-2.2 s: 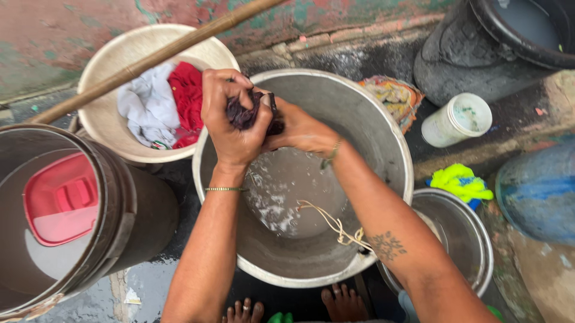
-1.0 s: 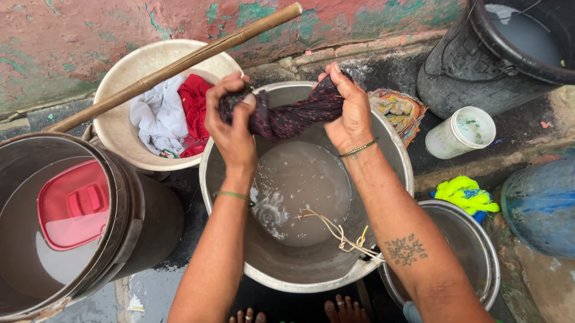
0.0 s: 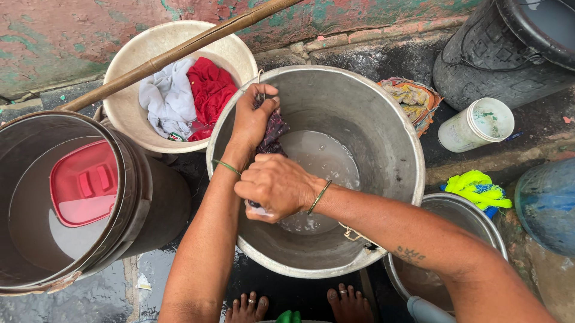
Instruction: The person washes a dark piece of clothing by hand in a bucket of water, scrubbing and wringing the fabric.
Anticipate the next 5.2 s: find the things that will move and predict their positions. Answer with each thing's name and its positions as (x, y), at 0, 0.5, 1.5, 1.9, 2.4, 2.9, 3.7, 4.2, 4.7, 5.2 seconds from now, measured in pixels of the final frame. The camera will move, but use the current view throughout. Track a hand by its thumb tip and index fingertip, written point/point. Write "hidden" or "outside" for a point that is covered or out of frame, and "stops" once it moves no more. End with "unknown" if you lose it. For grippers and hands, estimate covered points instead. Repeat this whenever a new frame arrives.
dark purple patterned cloth: (271, 139) (266, 137) (280, 116) (230, 105) (305, 115) (307, 92) (310, 116) (301, 145) (282, 183) (306, 126)
left hand: (275, 99)/(273, 93) (271, 97)/(269, 94) (257, 90)/(245, 64) (203, 76)/(170, 68) (338, 158)/(321, 126) (284, 86)/(284, 62) (281, 77)/(285, 101) (304, 105)/(304, 122) (325, 134)/(307, 152) (299, 95)/(306, 114)
right hand: (248, 206)/(255, 194) (249, 204)/(255, 191) (323, 78)/(317, 84) (294, 88)/(291, 98) (314, 72)/(291, 100) (368, 53)/(347, 55) (353, 68)/(333, 91) (280, 158)/(300, 145) (260, 216)/(271, 193) (302, 119)/(307, 117)

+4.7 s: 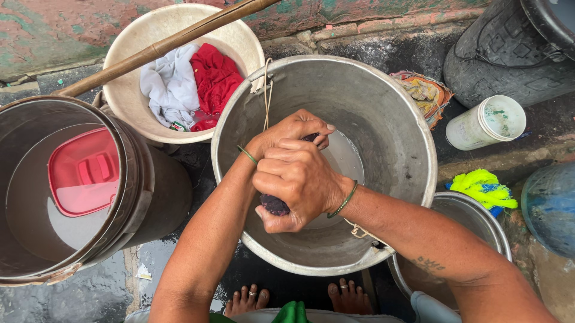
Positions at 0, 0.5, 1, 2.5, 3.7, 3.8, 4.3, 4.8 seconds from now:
dark purple patterned cloth: (286, 179) (313, 120) (349, 98) (307, 80) (306, 72) (303, 73) (288, 78) (311, 110)
left hand: (331, 128)/(312, 146) (305, 87)/(311, 106) (310, 90)/(321, 87) (278, 67)/(284, 59) (251, 57)/(266, 68) (239, 57)/(263, 64) (248, 63)/(243, 50) (280, 71)/(261, 64)
right hand: (264, 213)/(276, 190) (311, 113)/(315, 111) (429, 31)/(392, 53) (329, 49)/(319, 50) (345, 39)/(333, 33) (354, 33)/(338, 28) (336, 51)/(324, 49) (328, 57)/(315, 78)

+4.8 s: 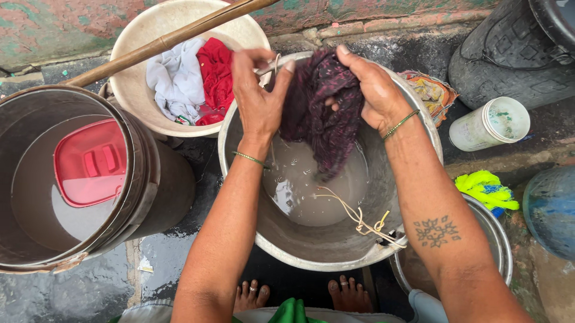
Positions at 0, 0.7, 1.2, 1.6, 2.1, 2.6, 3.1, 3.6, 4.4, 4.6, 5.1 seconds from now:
dark purple patterned cloth: (321, 106) (316, 109) (304, 115) (309, 116) (329, 101) (321, 93) (320, 91) (322, 127) (321, 146) (314, 152) (310, 162)
left hand: (292, 66)/(273, 58) (293, 79)/(294, 85) (285, 71)/(287, 73) (309, 91)/(299, 73) (286, 72)/(272, 70) (279, 61)/(272, 57) (250, 57)/(243, 55) (317, 86)/(310, 81) (320, 171)/(337, 157) (313, 184)/(323, 173) (328, 174)/(323, 159)
right hand: (339, 53)/(325, 74) (346, 60)/(353, 68) (314, 92)/(332, 105) (333, 90)/(337, 97) (359, 53)/(373, 63) (372, 33)/(386, 52) (389, 21)/(399, 41) (330, 95)/(330, 86) (334, 110)/(337, 91) stops

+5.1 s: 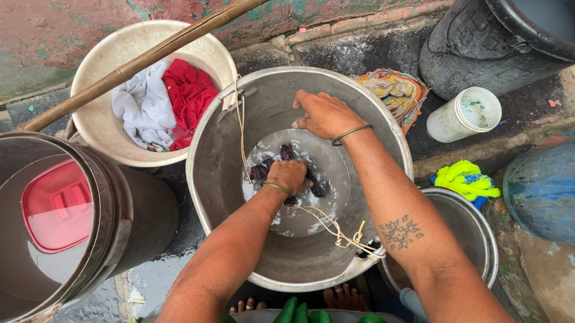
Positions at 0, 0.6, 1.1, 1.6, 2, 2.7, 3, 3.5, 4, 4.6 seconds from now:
dark purple patterned cloth: (287, 172) (287, 173) (298, 148) (299, 138) (297, 139) (292, 134) (291, 136) (299, 142) (294, 132) (291, 158)
left hand: (306, 183)/(300, 168) (295, 159)/(295, 159) (295, 126)/(294, 118) (296, 109)/(288, 104) (284, 151)/(271, 134) (266, 86)/(261, 90) (269, 91)/(260, 87) (284, 127)/(282, 112) (262, 90)/(264, 87) (286, 146)/(285, 141)
right hand: (296, 127)/(299, 106) (297, 129)/(300, 109) (304, 139)/(306, 113) (315, 114)/(313, 106) (309, 109)/(319, 103) (303, 119)/(318, 117) (306, 112)/(310, 111) (313, 122)/(306, 111) (300, 76)/(311, 70) (296, 142)/(293, 142)

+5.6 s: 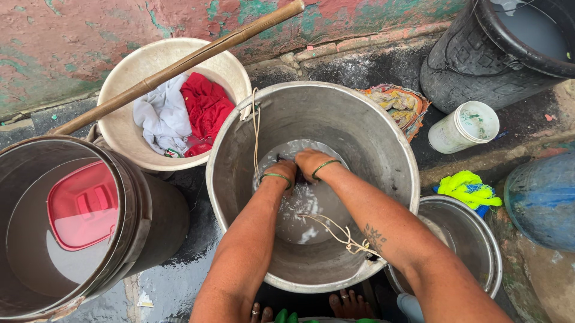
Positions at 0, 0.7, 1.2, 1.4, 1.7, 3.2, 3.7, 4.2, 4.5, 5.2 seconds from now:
dark purple patterned cloth: (296, 177) (298, 166) (298, 181) (297, 170) (297, 173) (294, 149) (292, 130) (308, 114) (320, 107) (315, 112)
left hand: (287, 196)/(287, 179) (293, 209)/(287, 198) (287, 199)/(286, 182) (289, 209)/(287, 197) (285, 211)/(282, 203) (272, 106)/(267, 100) (246, 98)/(241, 92) (282, 105)/(247, 78) (291, 107)/(265, 70) (260, 103)/(251, 97)
right hand: (317, 182)/(308, 170) (312, 193)/(308, 189) (312, 185)/(305, 171) (312, 193)/(305, 183) (318, 197)/(312, 185) (295, 116)/(309, 115) (316, 68)/(326, 80) (401, 42)/(394, 59) (417, 37)/(409, 56) (395, 30)/(394, 46)

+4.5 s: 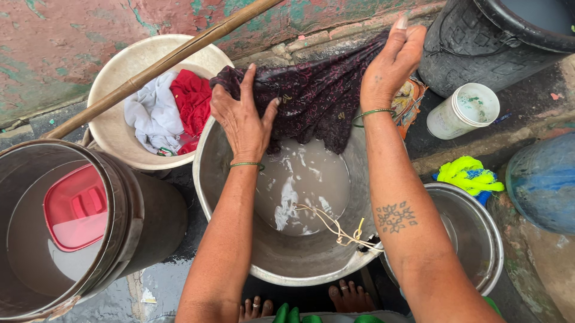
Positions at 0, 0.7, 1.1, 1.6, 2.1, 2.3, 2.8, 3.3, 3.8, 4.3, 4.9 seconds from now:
dark purple patterned cloth: (307, 100) (301, 106) (300, 120) (277, 127) (272, 125) (270, 119) (284, 112) (290, 116) (286, 116) (274, 131) (284, 134)
left hand: (278, 102)/(248, 66) (246, 100)/(235, 93) (253, 108)/(258, 100) (226, 95)/(235, 95) (218, 97)/(226, 94) (220, 95)/(225, 89) (265, 97)/(254, 71) (276, 96)/(268, 86) (278, 88)/(262, 66) (239, 78)/(244, 93) (287, 99)/(269, 97)
right hand: (404, 23)/(397, 43) (377, 16)/(379, 33) (368, 25)/(366, 45) (278, 71)/(298, 76) (277, 129)/(286, 106) (273, 108)/(291, 99) (266, 117)/(286, 79) (284, 108)/(300, 81) (273, 101)/(293, 82) (272, 81)/(291, 101) (290, 72)/(298, 96)

